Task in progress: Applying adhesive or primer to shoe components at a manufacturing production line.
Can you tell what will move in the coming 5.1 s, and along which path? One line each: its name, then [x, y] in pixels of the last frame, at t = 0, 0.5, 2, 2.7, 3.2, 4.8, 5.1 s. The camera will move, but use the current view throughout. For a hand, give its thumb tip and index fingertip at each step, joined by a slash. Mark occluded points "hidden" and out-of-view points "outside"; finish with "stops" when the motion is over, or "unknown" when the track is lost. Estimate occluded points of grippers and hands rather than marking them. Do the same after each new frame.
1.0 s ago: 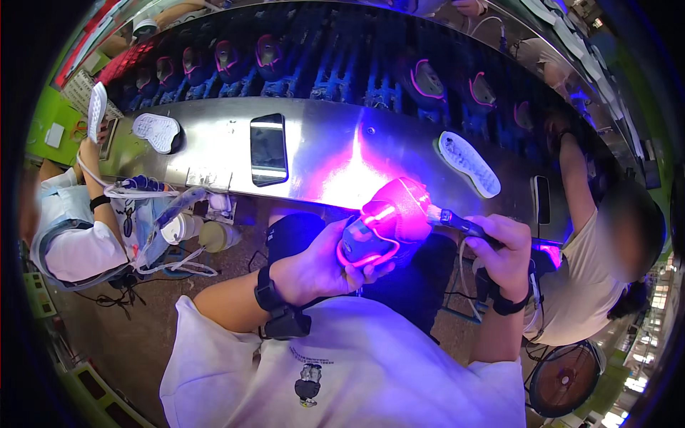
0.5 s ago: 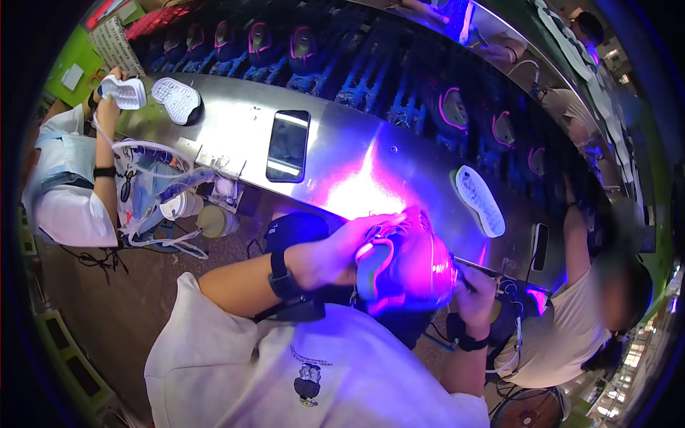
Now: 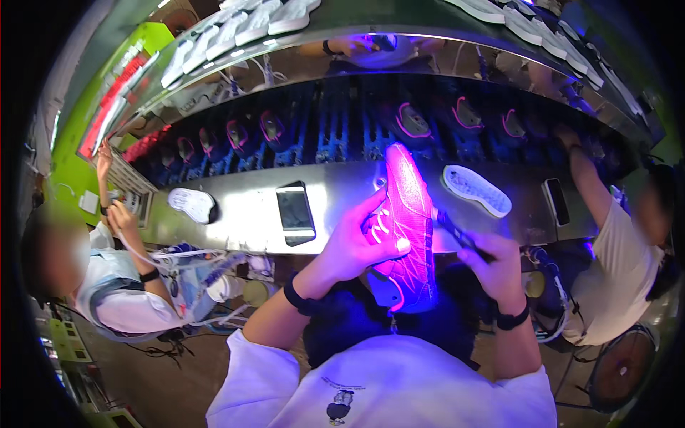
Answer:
dark sneaker upper with pink trim on a last: [405, 230] [337, 144] [349, 120] stops
dark sneaker upper with pink trim on a last: [412, 123] [412, 123] [412, 123] [426, 174] [416, 217] [408, 266] [415, 268]
black adhesive brush with feed tube: [460, 236] [497, 226] [496, 223] [510, 240] [523, 240] [459, 294] [461, 283]
left hand: [410, 249]/[406, 192] [345, 112]/[325, 121] [430, 110]/[414, 77] [407, 166]/[403, 146] [451, 236]/[445, 198] [414, 312]/[423, 293] [418, 307]/[428, 286]
right hand: [461, 255]/[463, 234] [493, 250]/[495, 234] [493, 240]/[498, 222] [505, 257]/[511, 240] [517, 255]/[518, 240] [462, 306]/[460, 294] [464, 293]/[460, 282]

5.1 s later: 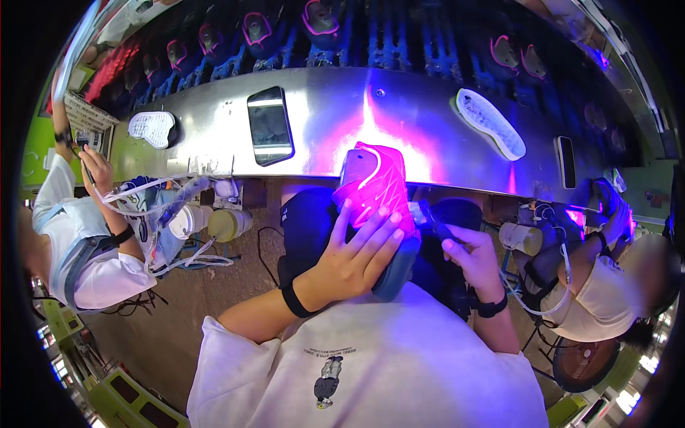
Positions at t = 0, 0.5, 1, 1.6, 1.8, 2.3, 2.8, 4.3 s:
dark sneaker upper with pink trim on a last: [380, 209] [398, 210] [415, 203] [438, 170] [431, 145] [417, 148] [444, 196] [425, 197]
black adhesive brush with feed tube: [440, 230] [462, 250] [479, 269] [515, 230] [517, 197] [500, 153] [510, 178] [512, 248]
left hand: [383, 257]/[397, 231] [412, 254]/[428, 218] [439, 242]/[450, 197] [477, 198]/[467, 135] [476, 179]/[459, 104] [402, 195]/[405, 109] [432, 259]/[442, 156] [434, 187]/[395, 158]
right hand: [443, 245]/[439, 228] [462, 267]/[459, 249] [476, 283]/[468, 268] [508, 247]/[519, 226] [510, 216]/[519, 191] [500, 175]/[497, 157] [518, 206]/[518, 178] [515, 264]/[512, 245]

